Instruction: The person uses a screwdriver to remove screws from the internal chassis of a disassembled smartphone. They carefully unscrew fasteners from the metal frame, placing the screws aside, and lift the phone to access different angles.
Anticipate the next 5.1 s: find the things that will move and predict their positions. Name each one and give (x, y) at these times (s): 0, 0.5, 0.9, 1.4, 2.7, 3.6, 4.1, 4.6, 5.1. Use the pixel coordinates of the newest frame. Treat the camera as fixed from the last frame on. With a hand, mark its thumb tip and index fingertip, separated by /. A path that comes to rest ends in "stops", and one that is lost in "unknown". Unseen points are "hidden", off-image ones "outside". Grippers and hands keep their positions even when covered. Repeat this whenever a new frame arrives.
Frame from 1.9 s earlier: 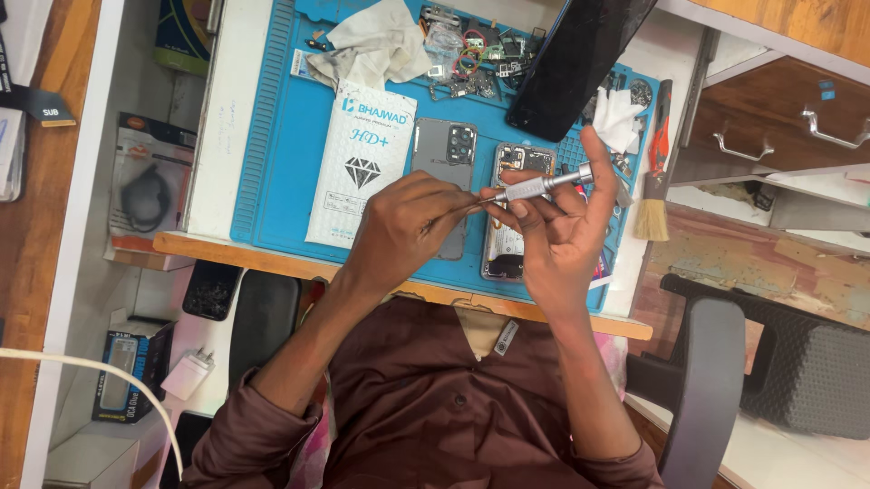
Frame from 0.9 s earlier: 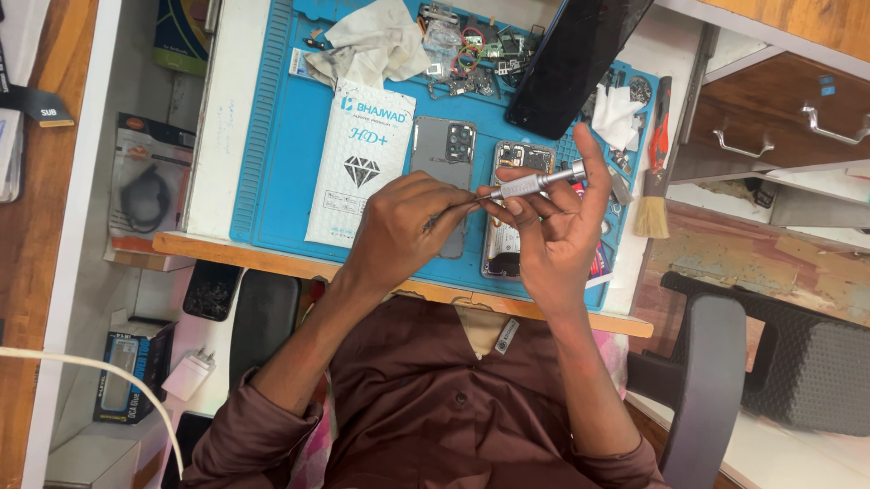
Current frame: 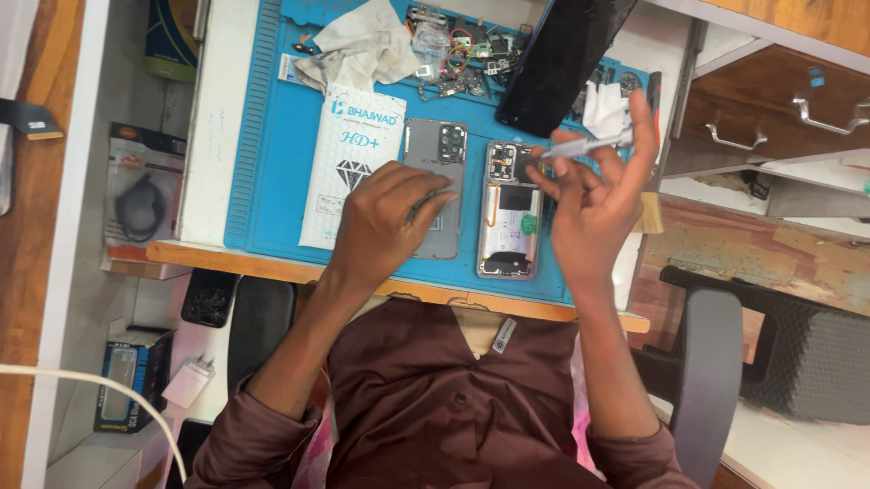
silver precision screwdriver: (582, 145) (576, 138) (571, 138) (553, 138) (471, 169) (467, 172) (455, 186) (484, 164) (488, 163)
left hand: (449, 199)/(444, 181) (451, 195)/(444, 187) (444, 189)/(437, 183) (419, 170)/(412, 163) (395, 150)/(386, 151) (388, 148)/(388, 142) (390, 150)/(392, 134) (444, 222)/(433, 167) (442, 200)/(434, 187)
right hand: (559, 156)/(638, 108) (560, 144)/(622, 97) (558, 145)/(614, 95) (557, 152)/(569, 93) (467, 182)/(500, 116) (464, 187)/(492, 118) (457, 200)/(474, 127) (475, 176)/(523, 110) (480, 172)/(526, 110)

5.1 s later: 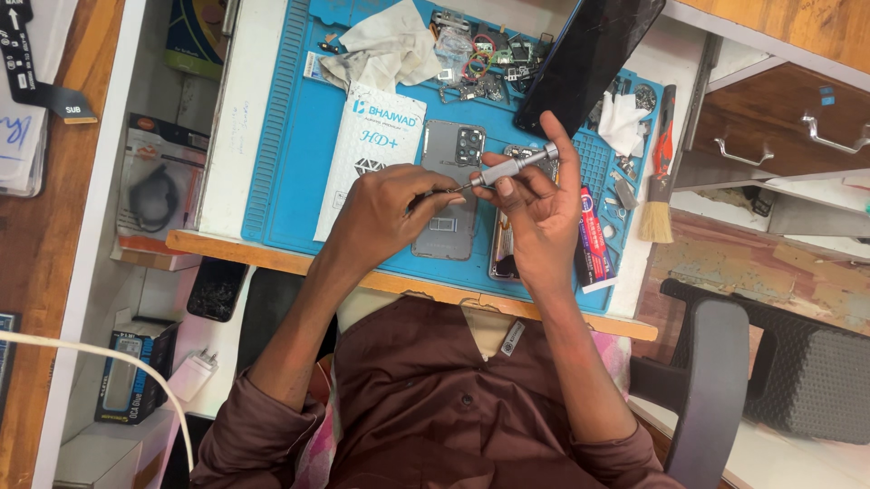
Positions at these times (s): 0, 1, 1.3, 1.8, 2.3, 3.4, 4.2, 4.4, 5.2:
silver precision screwdriver: (507, 168) (512, 168) (527, 165) (623, 166) (613, 190) (592, 186) (597, 186) (592, 187) (576, 183)
left hand: (459, 203)/(451, 190) (454, 200)/(449, 189) (451, 198)/(448, 188) (447, 204)/(451, 194) (452, 205)/(450, 196) (452, 206)/(450, 199) (475, 225)/(471, 215) (480, 234)/(494, 227) (513, 219)/(521, 216)
right hand: (499, 177)/(547, 118) (505, 179)/(554, 118) (524, 177)/(573, 119) (610, 174)/(684, 134) (600, 195)/(665, 160) (582, 197)/(619, 156) (574, 192)/(618, 151) (588, 193)/(613, 150) (579, 190)/(597, 146)

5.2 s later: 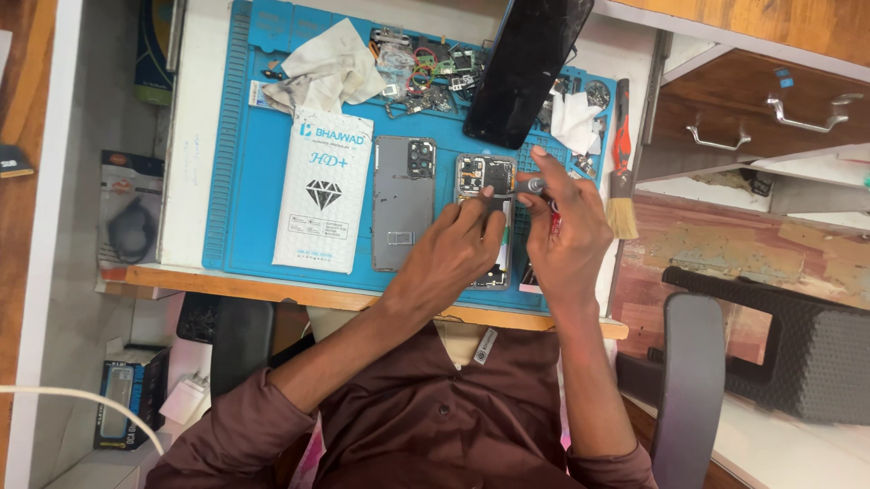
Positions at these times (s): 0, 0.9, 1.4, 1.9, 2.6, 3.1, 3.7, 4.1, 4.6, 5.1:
silver precision screwdriver: (527, 186) (527, 202) (521, 202) (533, 199) (545, 176) (541, 178) (510, 188) (518, 182) (522, 180) (511, 182)
left hand: (474, 226)/(480, 223) (468, 215)/(469, 205) (459, 214)/(468, 202) (462, 209)/(464, 204) (467, 214)/(464, 207) stops
right hand: (534, 192)/(540, 149) (518, 209)/(581, 162) (512, 209)/(572, 162) (524, 204)/(589, 159) (531, 182)/(591, 136) (528, 182)/(584, 135) (528, 198)/(519, 151) (504, 196)/(520, 150) (505, 190)/(532, 140) (509, 193)/(528, 140)

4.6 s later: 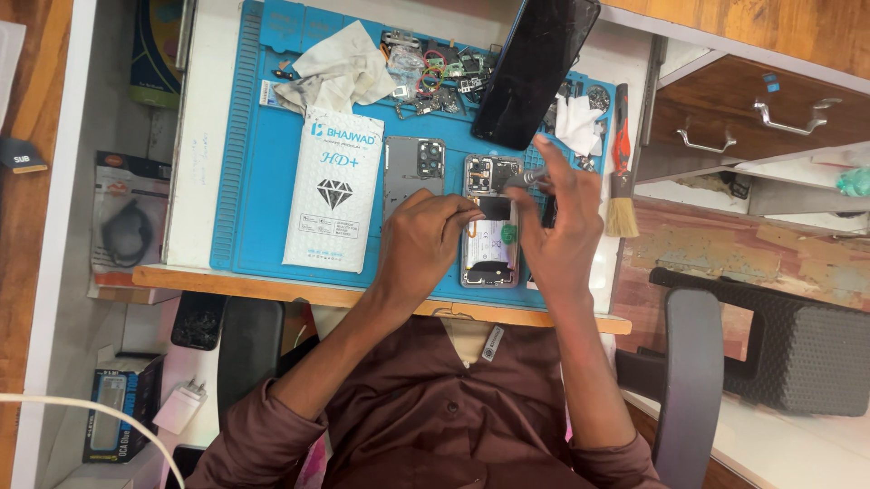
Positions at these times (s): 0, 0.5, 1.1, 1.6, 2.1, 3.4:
silver precision screwdriver: (531, 178) (521, 180) (524, 197) (530, 200) (526, 201) (508, 180)
right hand: (513, 188)/(543, 138) (518, 191)/(539, 138) (510, 204)/(568, 154) (517, 206)/(577, 156) (515, 207)/(570, 157) (507, 192)/(542, 135)

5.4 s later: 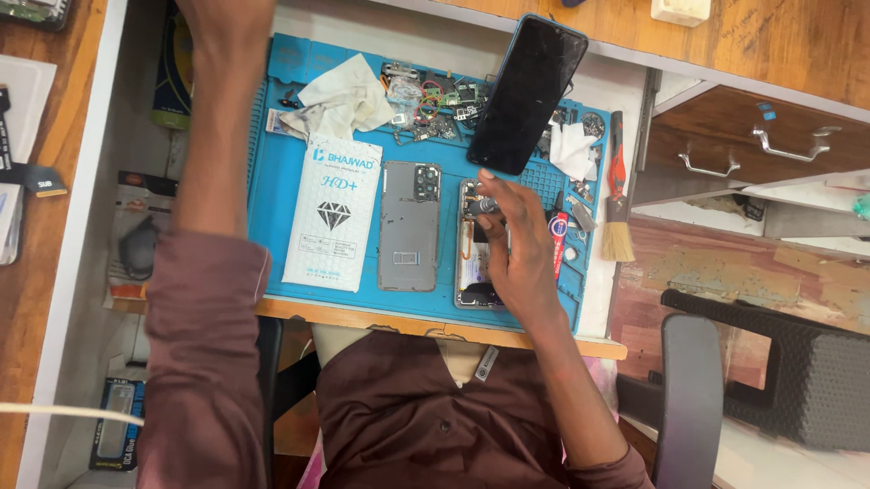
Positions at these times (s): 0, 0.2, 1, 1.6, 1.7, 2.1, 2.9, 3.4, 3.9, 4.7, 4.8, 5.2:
silver precision screwdriver: (484, 206) (484, 205) (482, 210) (482, 209) (483, 209) (477, 209) (496, 196) (497, 197) (539, 178) (523, 169) stops
right hand: (485, 217)/(485, 174) (487, 217)/(483, 174) (488, 219)/(484, 176) (487, 216)/(485, 173) (488, 215)/(486, 174) (486, 217)/(477, 174) (485, 204)/(543, 151) (484, 206)/(539, 152) (523, 185)/(584, 137) (512, 173)/(562, 129) stops

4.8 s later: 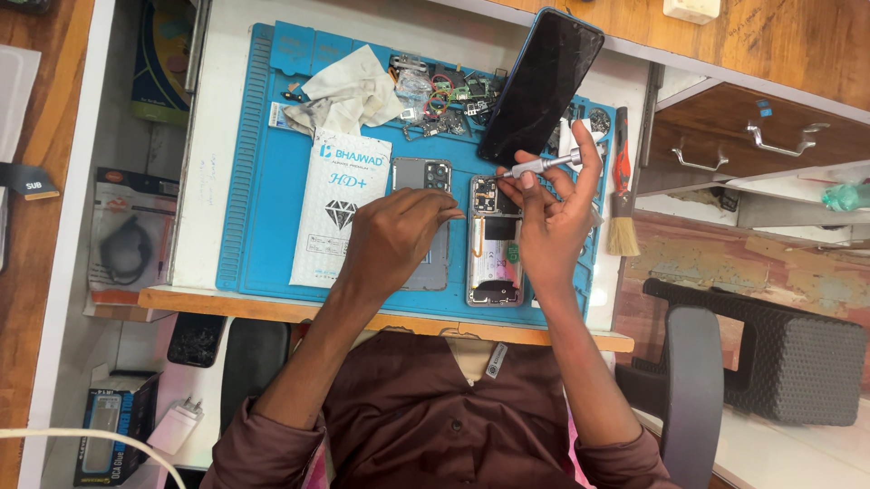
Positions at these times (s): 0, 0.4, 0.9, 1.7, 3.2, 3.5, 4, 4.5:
silver precision screwdriver: (538, 166) (538, 166) (540, 167) (503, 172) (512, 168) (508, 170) (517, 192) (510, 197)
right hand: (528, 171)/(578, 127) (527, 172)/(579, 126) (526, 174)/(583, 128) (511, 183)/(506, 134) (504, 178)/(522, 127) (509, 180)/(512, 128) (505, 201)/(564, 144) (500, 205)/(556, 150)

